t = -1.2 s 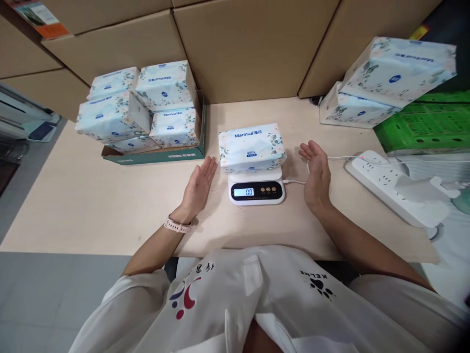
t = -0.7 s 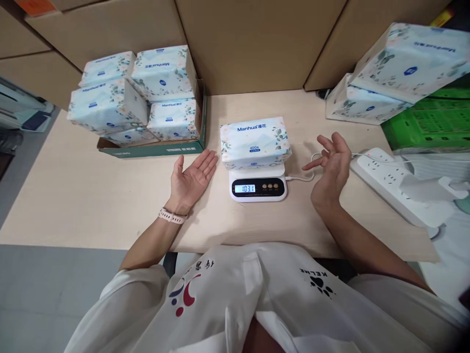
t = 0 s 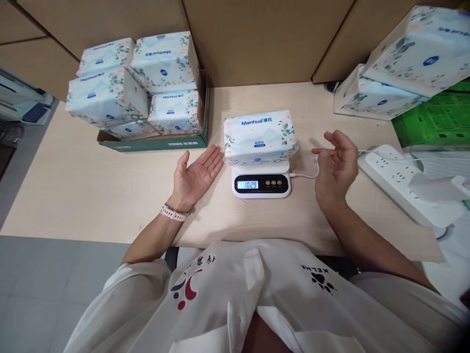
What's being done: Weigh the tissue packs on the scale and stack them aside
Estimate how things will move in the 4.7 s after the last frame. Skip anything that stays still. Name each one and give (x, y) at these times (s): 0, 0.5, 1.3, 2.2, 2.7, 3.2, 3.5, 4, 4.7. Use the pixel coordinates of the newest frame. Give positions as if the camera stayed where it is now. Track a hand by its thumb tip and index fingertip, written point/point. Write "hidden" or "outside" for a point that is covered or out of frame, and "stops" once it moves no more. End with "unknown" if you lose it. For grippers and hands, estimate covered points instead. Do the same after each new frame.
floral Manhua tissue pack: (259, 137) (259, 137) (259, 139) (155, 88) stops
floral Manhua tissue pack: (424, 51) (424, 51) (424, 51) (424, 51) (408, 28) outside (261, 126) (262, 134) (262, 134)
left hand: (189, 145)/(218, 146) (190, 146)/(218, 146) (217, 158)/(230, 138) (146, 90)/(120, 62) unknown
right hand: (321, 153)/(332, 133) (322, 152)/(332, 134) (292, 158)/(290, 133) (269, 66)/(287, 20) unknown

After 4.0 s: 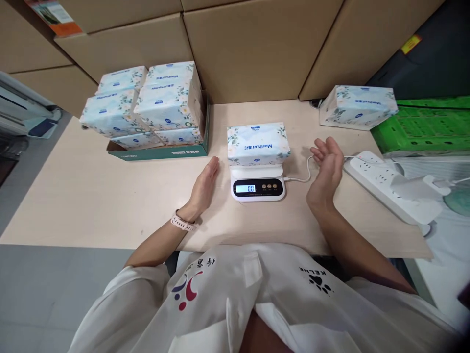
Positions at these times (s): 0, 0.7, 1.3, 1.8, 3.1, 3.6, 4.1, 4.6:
floral Manhua tissue pack: (257, 144) (257, 144) (257, 144) (257, 147) (158, 51) stops
floral Manhua tissue pack: (358, 107) (358, 107) (358, 107) (358, 107) (351, 107) (298, 99) (259, 145) (260, 144)
left hand: (208, 161)/(217, 154) (204, 159)/(218, 156) (205, 160)/(219, 157) (226, 155)/(232, 141) (286, 84)/(285, 84) (286, 75)/(294, 84) (232, 147)/(241, 144) (207, 163)/(212, 160)
right hand: (331, 155)/(324, 138) (346, 153)/(316, 144) (337, 153)/(312, 145) (277, 161)/(276, 141) (369, 93)/(377, 92) (323, 93)/(308, 99) (280, 153)/(273, 139) (326, 151)/(314, 141)

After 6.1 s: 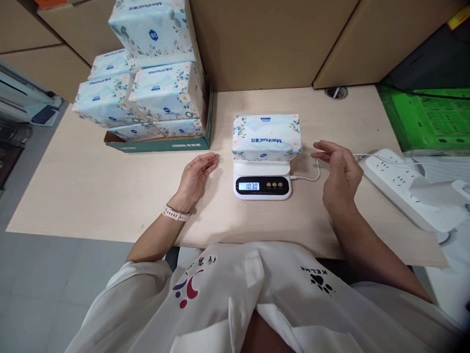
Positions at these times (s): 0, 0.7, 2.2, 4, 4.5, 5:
floral Manhua tissue pack: (153, 26) (153, 26) (153, 26) (153, 26) outside (265, 137)
left hand: (209, 159)/(213, 156) (209, 159)/(214, 156) (207, 130)/(225, 129) (90, 74)/(85, 60) outside (236, 153)/(236, 130)
right hand: (338, 149)/(317, 143) (332, 151)/(315, 145) (324, 132)/(312, 126) (183, 38)/(189, 32) unknown

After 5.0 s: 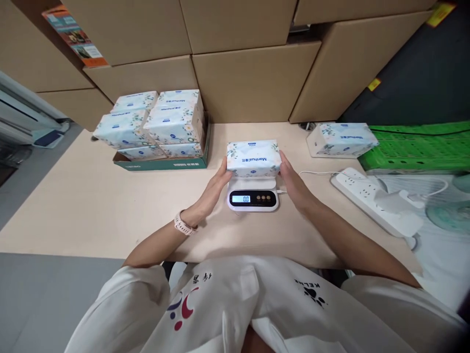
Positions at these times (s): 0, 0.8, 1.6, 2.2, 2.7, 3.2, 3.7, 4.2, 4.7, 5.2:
floral Manhua tissue pack: (253, 158) (253, 158) (253, 158) (253, 158) (253, 158) (253, 158) (253, 158) (253, 158) (253, 158) (291, 129)
left hand: (230, 169)/(230, 152) (200, 172)/(212, 166) (200, 171)/(213, 167) (200, 170)/(212, 166) (199, 171)/(212, 166) (199, 170)/(212, 166) (196, 170)/(212, 167) (197, 169)/(213, 166) (198, 156)/(214, 154) (274, 112)/(281, 112)
right hand: (282, 164)/(275, 148) (313, 178)/(303, 158) (354, 177)/(347, 155) (354, 177)/(343, 156) (340, 175)/(331, 156) (343, 176)/(332, 156) (340, 176)/(334, 154) (335, 176)/(327, 154) (301, 153)/(288, 145) (301, 130)/(308, 117)

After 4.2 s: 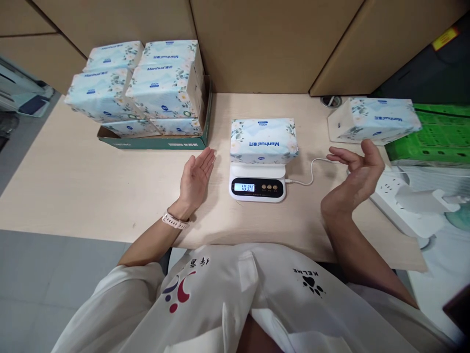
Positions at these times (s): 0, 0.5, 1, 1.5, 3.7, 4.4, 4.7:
floral Manhua tissue pack: (263, 140) (263, 140) (314, 102) (326, 113) (329, 106) stops
left hand: (193, 152)/(213, 147) (194, 136)/(214, 133) (297, 77)/(305, 78) (329, 93)/(318, 97) (214, 147)/(217, 132) (197, 153)/(209, 134) (196, 152)/(211, 134)
right hand: (365, 170)/(359, 141) (327, 138)/(307, 125) (327, 104)/(338, 87) (341, 127)/(366, 109) (317, 146)/(327, 103) (360, 156)/(346, 130) (370, 158)/(349, 131)

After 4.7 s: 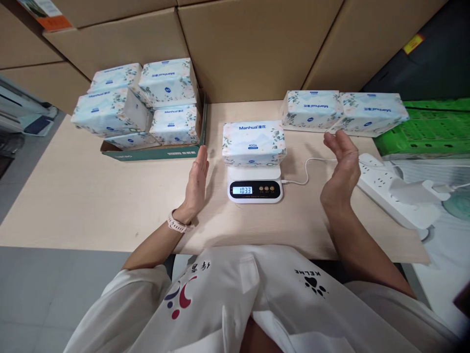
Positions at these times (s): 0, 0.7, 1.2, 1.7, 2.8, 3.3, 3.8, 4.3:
floral Manhua tissue pack: (253, 142) (253, 142) (253, 142) (253, 142) (406, 54) (396, 83) stops
left hand: (194, 159)/(207, 142) (193, 159)/(205, 144) (195, 159)/(205, 144) (195, 160)/(208, 144) (384, 63)/(374, 40) (345, 91)/(345, 53) (153, 93)/(152, 94) (166, 116)/(160, 119)
right hand: (355, 155)/(335, 131) (355, 153)/(333, 134) (354, 153)/(329, 135) (345, 153)/(319, 139) (437, 64)/(431, 55) (454, 39)/outside (198, 97)/(194, 111) (175, 121)/(186, 118)

